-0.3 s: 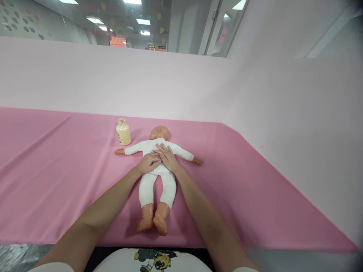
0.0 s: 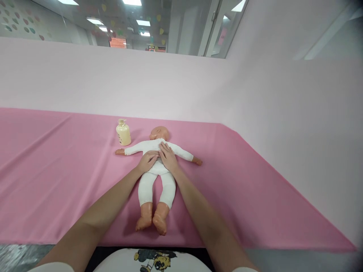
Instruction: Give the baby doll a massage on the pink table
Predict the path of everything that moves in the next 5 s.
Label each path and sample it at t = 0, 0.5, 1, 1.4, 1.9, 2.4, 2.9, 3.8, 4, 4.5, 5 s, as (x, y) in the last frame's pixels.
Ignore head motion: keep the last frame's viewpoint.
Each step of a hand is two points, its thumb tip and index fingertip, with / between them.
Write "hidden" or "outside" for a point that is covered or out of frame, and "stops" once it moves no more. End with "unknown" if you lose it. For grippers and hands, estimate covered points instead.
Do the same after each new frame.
left hand: (158, 155)/(163, 157) (153, 151)/(156, 145) (154, 151)/(157, 146) (150, 149)/(152, 144) (161, 162)/(164, 159) (164, 165)/(166, 164) (155, 152)/(156, 145) (154, 151)/(152, 143) (154, 151)/(152, 143) (154, 151)/(152, 143) (160, 162)/(166, 159)
right hand: (160, 151)/(158, 145) (159, 156)/(156, 159) (157, 155)/(161, 164) (160, 154)/(167, 163) (174, 145)/(172, 146) (159, 152)/(155, 146) (165, 152)/(164, 145) (150, 164)/(155, 168) (151, 160)/(157, 166) (157, 154)/(161, 161) (163, 151)/(162, 141)

